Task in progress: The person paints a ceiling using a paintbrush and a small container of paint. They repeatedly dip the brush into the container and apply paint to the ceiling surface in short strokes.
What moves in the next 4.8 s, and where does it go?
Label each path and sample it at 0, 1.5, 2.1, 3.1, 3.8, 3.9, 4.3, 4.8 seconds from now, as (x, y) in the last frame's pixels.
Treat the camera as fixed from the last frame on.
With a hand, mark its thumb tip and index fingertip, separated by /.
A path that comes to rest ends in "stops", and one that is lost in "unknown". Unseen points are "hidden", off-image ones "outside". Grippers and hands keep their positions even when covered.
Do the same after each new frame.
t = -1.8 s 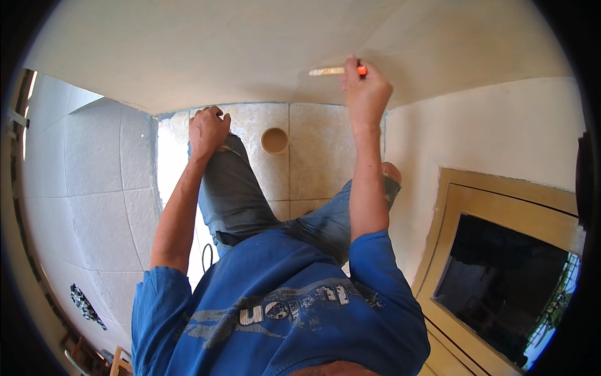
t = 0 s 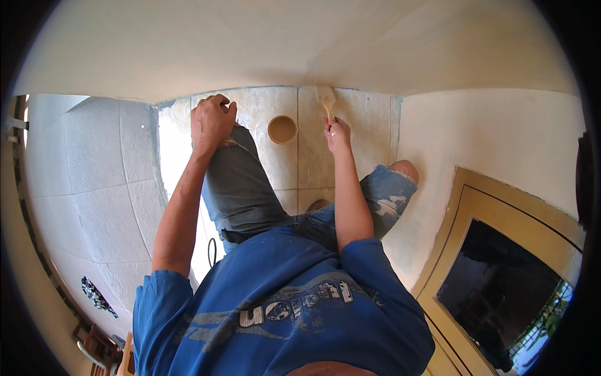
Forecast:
paintbrush with orange-tipped handle: (329, 107) (331, 99) (353, 78) (492, 24) (352, 104) (350, 102) (369, 83) (473, 38)
right hand: (329, 117)/(325, 117) (335, 106)/(329, 108) (377, 82)/(364, 79) unknown

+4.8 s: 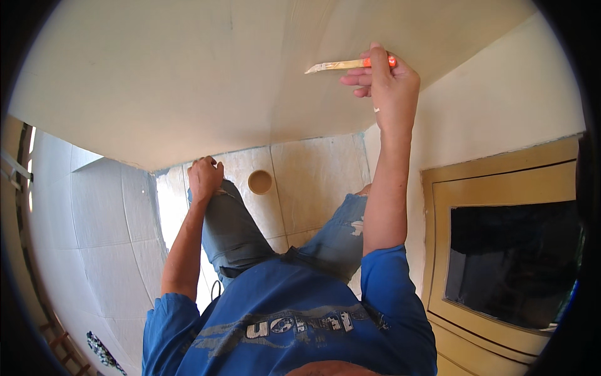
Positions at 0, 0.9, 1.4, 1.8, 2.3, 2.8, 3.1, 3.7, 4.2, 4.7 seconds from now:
paintbrush with orange-tipped handle: (349, 65) outside outside hidden (372, 98) (391, 41) (455, 17) (294, 169) (286, 174) (312, 122)
left hand: (219, 164)/(213, 164) (218, 162)/(213, 163) (218, 162)/(212, 163) (210, 157)/(209, 156) (106, 68)/(101, 74) (115, 35)/(107, 49) (102, 40)/(98, 57) (110, 36)/(106, 41) (122, 33)/(110, 38) (133, 36)/(109, 58)
right hand: (374, 45)/(359, 59) outside unknown

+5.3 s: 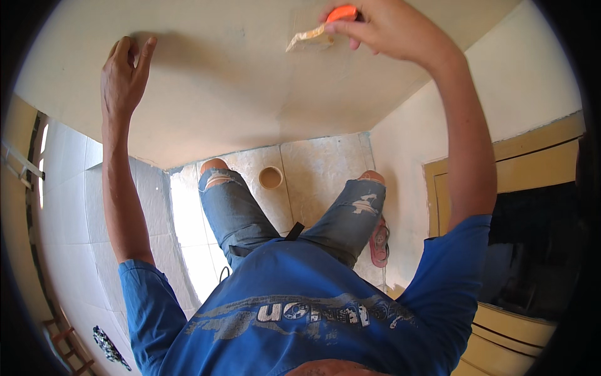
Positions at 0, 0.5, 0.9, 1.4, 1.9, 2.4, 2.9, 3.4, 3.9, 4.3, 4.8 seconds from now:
paintbrush with orange-tipped handle: (317, 31) (316, 57) (316, 76) (315, 95) (290, 139) (291, 146) (287, 145) (287, 131) (293, 113) (297, 129) (300, 144)
left hand: (152, 39)/(132, 60) (154, 37)/(135, 60) (156, 37)/(135, 59) (157, 35)/(136, 56) (159, 36)/(138, 54) (162, 34)/(141, 52) (159, 36)/(139, 52) stops

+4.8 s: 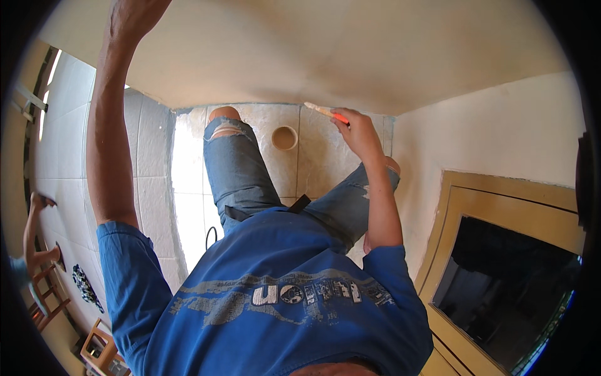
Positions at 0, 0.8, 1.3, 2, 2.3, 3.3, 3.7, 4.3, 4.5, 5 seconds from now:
paintbrush with orange-tipped handle: (327, 113) (361, 60) (305, 133) (286, 133) (284, 133) (306, 136) (307, 138) (307, 138) (307, 137) (315, 113)
right hand: (333, 119)/(334, 110) (375, 73)/(375, 61) (315, 135)/(313, 131) (285, 133)/(287, 130) (284, 133)/(288, 130) (321, 129)/(319, 131) (327, 132)/(323, 135) (327, 133)/(323, 137) (330, 133)/(326, 137) (340, 118)/(334, 121)

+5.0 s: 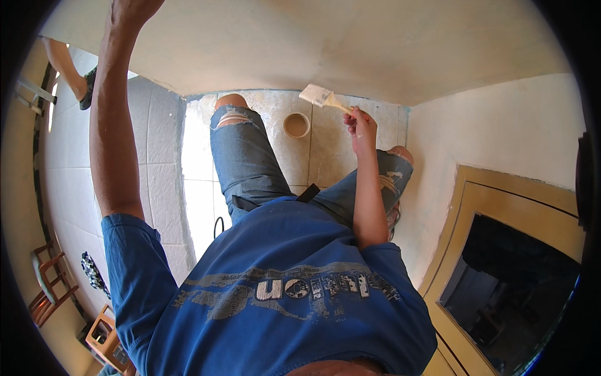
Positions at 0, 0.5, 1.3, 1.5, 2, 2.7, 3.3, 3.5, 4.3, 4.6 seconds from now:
paintbrush with orange-tipped handle: (331, 101) (341, 68) (343, 91) (334, 93) (329, 83) (379, 17) (335, 96) (329, 89) (369, 10) outside
right hand: (356, 107)/(350, 110) (361, 70)/(350, 71) (358, 91)/(353, 92) (345, 96)/(341, 97) (333, 85)/(330, 86) (395, 9)/(389, 20) (337, 98)/(336, 99) (329, 90)/(329, 92) outside/(376, 12) outside

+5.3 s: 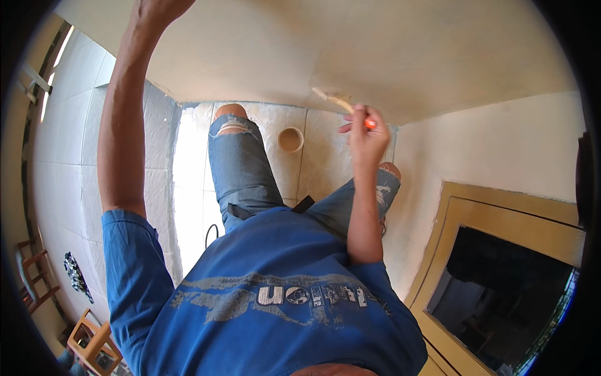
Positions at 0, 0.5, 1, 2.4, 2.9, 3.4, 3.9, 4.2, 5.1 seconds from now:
paintbrush with orange-tipped handle: (343, 104) (309, 112) (311, 90) hidden hidden (334, 41) outside hidden hidden
right hand: (350, 103)/(345, 106) (310, 113)/(310, 114) (308, 91)/(307, 89) unknown

